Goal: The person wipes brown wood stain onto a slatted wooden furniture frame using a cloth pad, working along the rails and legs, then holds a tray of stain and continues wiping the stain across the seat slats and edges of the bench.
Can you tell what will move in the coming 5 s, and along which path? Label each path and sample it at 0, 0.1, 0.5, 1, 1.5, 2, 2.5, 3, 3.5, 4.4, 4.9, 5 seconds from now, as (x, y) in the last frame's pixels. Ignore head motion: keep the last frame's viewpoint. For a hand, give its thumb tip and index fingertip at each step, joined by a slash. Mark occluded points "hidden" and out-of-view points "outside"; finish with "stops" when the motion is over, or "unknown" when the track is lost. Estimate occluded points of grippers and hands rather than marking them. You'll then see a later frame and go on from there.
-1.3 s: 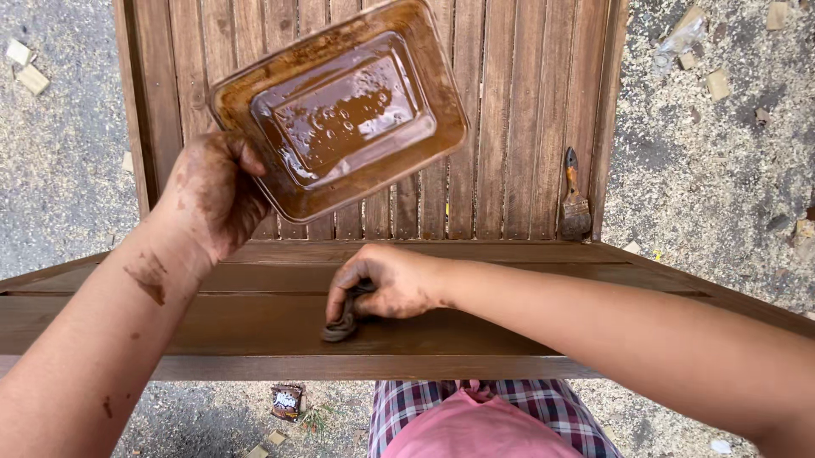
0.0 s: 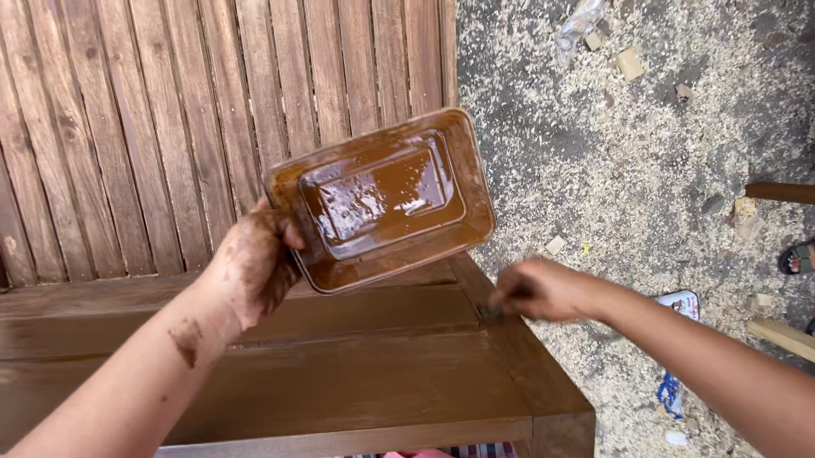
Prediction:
clear plastic stain tray: (379, 200) (396, 200) (388, 218) (406, 192) (299, 196) (279, 193) (229, 191) (184, 179) (16, 205) outside outside outside
stain-soaked cloth pad: (490, 309) (528, 359) (489, 313) (457, 276) (384, 270) (411, 262) (439, 254) (514, 249) (193, 149) (256, 277) outside outside
left hand: (294, 235)/(287, 203) (309, 237)/(284, 199) (314, 243)/(321, 196) (320, 225)/(323, 177) (219, 263)/(224, 205) (202, 268)/(197, 210) (155, 278)/(158, 219) (126, 274)/(106, 252) outside outside outside outside
right hand: (507, 310)/(497, 307) (539, 350)/(522, 345) (439, 252)/(436, 249) (474, 275)/(463, 272) (398, 273)/(394, 254) (374, 273)/(367, 253) (431, 260)/(435, 247) (502, 244)/(504, 233) (161, 149)/(173, 103) (257, 311)/(257, 267) (16, 417)/outside outside

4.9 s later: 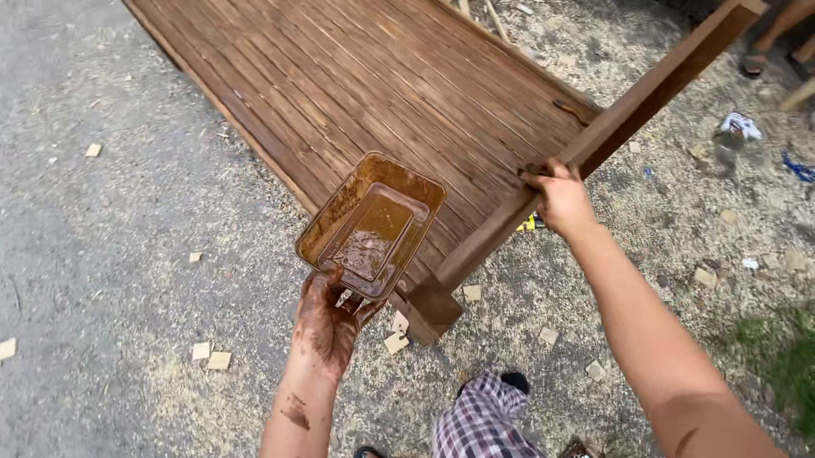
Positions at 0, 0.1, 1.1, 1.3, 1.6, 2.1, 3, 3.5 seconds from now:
clear plastic stain tray: (372, 229) (368, 236) (385, 186) (377, 182) (389, 202) (390, 247) (391, 265) (402, 267)
stain-soaked cloth pad: (531, 174) (516, 196) (535, 321) (519, 331) (415, 354) (402, 399) (399, 376) (438, 361)
left hand: (335, 269)/(338, 266) (327, 276)/(331, 272) (329, 185)/(346, 185) (325, 173)/(346, 169) (339, 187)/(359, 184) (357, 222)/(377, 216) (363, 236)/(382, 232) (378, 240)/(395, 238)
right hand: (549, 203)/(526, 179) (533, 217)/(508, 194) (514, 334)/(537, 313) (496, 345)/(523, 329) (395, 358)/(415, 352) (390, 394)/(410, 393) (385, 371)/(404, 376) (404, 355)/(423, 362)

